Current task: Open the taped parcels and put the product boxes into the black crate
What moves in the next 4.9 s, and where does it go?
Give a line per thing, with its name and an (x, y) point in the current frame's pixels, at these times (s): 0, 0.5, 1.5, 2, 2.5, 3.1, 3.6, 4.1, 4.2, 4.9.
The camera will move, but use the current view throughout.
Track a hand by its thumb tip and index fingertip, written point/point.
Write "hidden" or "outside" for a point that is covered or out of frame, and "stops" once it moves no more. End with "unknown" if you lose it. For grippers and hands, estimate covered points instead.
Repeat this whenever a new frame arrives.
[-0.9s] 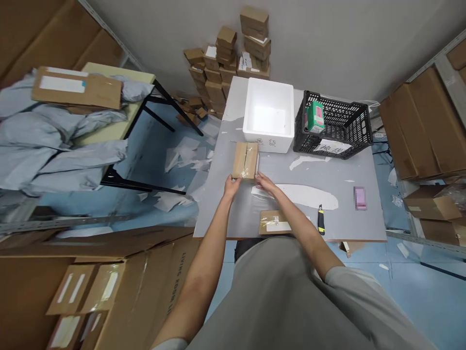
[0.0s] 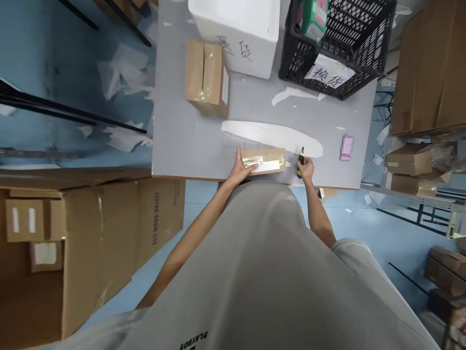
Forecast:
small taped cardboard parcel: (264, 161) (263, 161) (261, 165) (259, 165) (265, 164) (262, 163) (255, 162) (286, 157) stops
black and yellow utility knife: (301, 162) (269, 156) (251, 162) (249, 162) (279, 160) (305, 159) (291, 166) (311, 153) (309, 154) (283, 168)
left hand: (257, 162)/(243, 145) (251, 169)/(245, 156) (252, 172)/(253, 158) (252, 171)/(251, 158) (252, 170)/(249, 157) (249, 169)/(242, 156) (235, 166)/(230, 157) (273, 157)/(271, 152) (270, 150)/(268, 148) (280, 154)/(273, 151)
right hand: (298, 162)/(301, 160) (268, 158)/(273, 161) (257, 166)/(263, 163) (253, 166)/(258, 163) unknown

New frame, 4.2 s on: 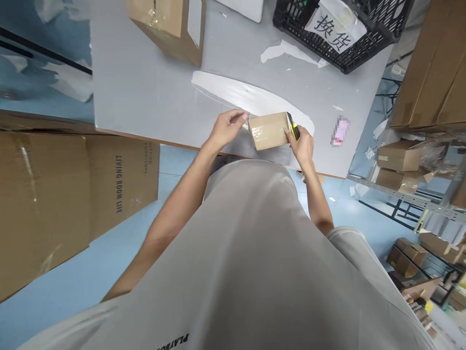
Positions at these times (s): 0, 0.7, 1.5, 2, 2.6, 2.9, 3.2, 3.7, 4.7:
black and yellow utility knife: (293, 127) (260, 141) (256, 144) (252, 149) (290, 145) (289, 142) (288, 138) (288, 134) (289, 139)
left hand: (249, 118)/(248, 117) (260, 125)/(253, 121) (251, 127)/(254, 123) (250, 128)/(251, 125) (274, 136)/(274, 129) (282, 142)/(284, 131) (282, 144)/(284, 130) (282, 146)/(283, 130) (283, 148)/(284, 134)
right hand: (286, 126)/(289, 129) (259, 142)/(255, 143) (256, 150)/(258, 150) (256, 154)/(253, 156) (289, 146)/(286, 143) (288, 144)/(286, 138) (288, 140)/(286, 134) (286, 140)/(286, 137) (289, 144)/(288, 133)

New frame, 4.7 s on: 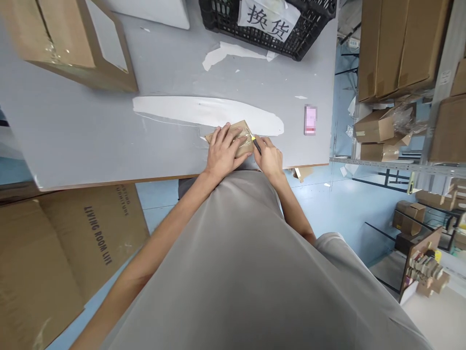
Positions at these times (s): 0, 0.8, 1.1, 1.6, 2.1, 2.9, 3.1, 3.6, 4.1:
small taped cardboard parcel: (237, 138) (236, 138) (237, 138) (240, 140) (215, 151) (232, 147) stops
black and yellow utility knife: (256, 142) (255, 143) (254, 141) (262, 155) (252, 145) (255, 134) (231, 148) (222, 149) hidden
left hand: (252, 153)/(250, 139) (250, 153)/(250, 138) (250, 153)/(250, 138) (250, 155)/(249, 139) (205, 171)/(198, 148) (219, 159)/(209, 142) stops
right hand: (256, 148)/(254, 136) (255, 148)/(255, 137) (255, 146)/(255, 140) (262, 159)/(262, 155) (246, 139)/(247, 147) (251, 138)/(249, 133) (230, 148)/(227, 145) (221, 152)/(219, 148) unknown

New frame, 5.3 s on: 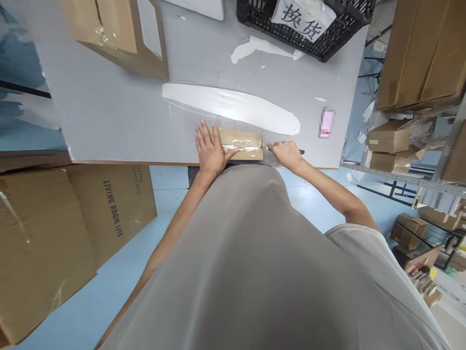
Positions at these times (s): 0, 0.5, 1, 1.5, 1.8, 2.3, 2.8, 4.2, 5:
small taped cardboard parcel: (240, 145) (223, 145) (254, 135) (260, 140) (259, 142) (262, 141) (262, 141) stops
black and yellow utility knife: (280, 149) (269, 147) (284, 128) (283, 136) (275, 143) (254, 150) (247, 152) (245, 156) (287, 150)
left hand: (246, 150)/(216, 122) (216, 142)/(191, 120) (238, 140)/(226, 125) (246, 131)/(243, 127) (251, 135)/(244, 130) (249, 138)/(245, 130) (246, 139)/(248, 135) (242, 138)/(243, 136) (278, 154)/(279, 142)
right hand: (278, 150)/(270, 149) (253, 145)/(263, 149) (270, 132)/(277, 138) (275, 137)/(279, 139) (271, 149)/(269, 139) (245, 161)/(247, 145) (248, 157)/(251, 151) (250, 166)/(248, 164) (284, 150)/(281, 147)

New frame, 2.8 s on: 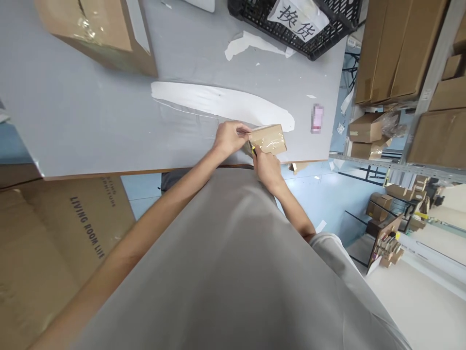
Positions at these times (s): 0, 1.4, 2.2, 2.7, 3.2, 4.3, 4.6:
black and yellow utility knife: (254, 152) (251, 155) (286, 147) (281, 144) (282, 143) (282, 150) (282, 154)
left hand: (252, 139)/(253, 135) (246, 138)/(248, 136) (283, 151)/(282, 140) (280, 150)/(280, 138) (279, 151)/(281, 139) (276, 155)/(279, 140) (275, 155)/(277, 141)
right hand: (257, 156)/(256, 150) (259, 164)/(255, 163) (287, 147)/(283, 144) (286, 147)/(280, 140) (286, 148)/(281, 144) (289, 154)/(284, 154) (286, 159)/(284, 154)

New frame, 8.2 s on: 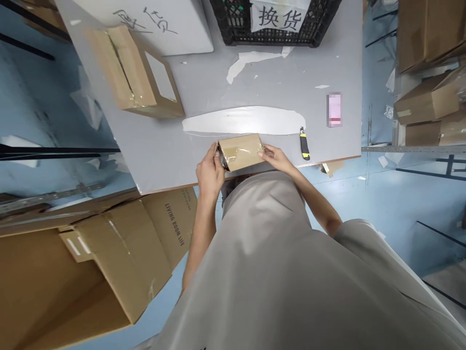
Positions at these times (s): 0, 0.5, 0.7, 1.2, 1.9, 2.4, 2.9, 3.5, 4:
small taped cardboard parcel: (241, 152) (261, 141) (263, 143) (260, 146) (263, 152) (280, 151) (259, 155) (244, 155) (240, 147)
left hand: (221, 153)/(222, 141) (241, 158)/(240, 152) (244, 156)/(242, 147) (238, 163)/(242, 162) (254, 171)/(250, 153) (268, 169)/(269, 158) unknown
right hand: (257, 153)/(256, 146) (283, 142)/(282, 144) (287, 137)/(285, 139) (274, 144)/(279, 140) (271, 139)/(276, 134) (286, 138)/(293, 138) (267, 145)/(269, 144) (252, 145)/(258, 143) (241, 119)/(260, 112)

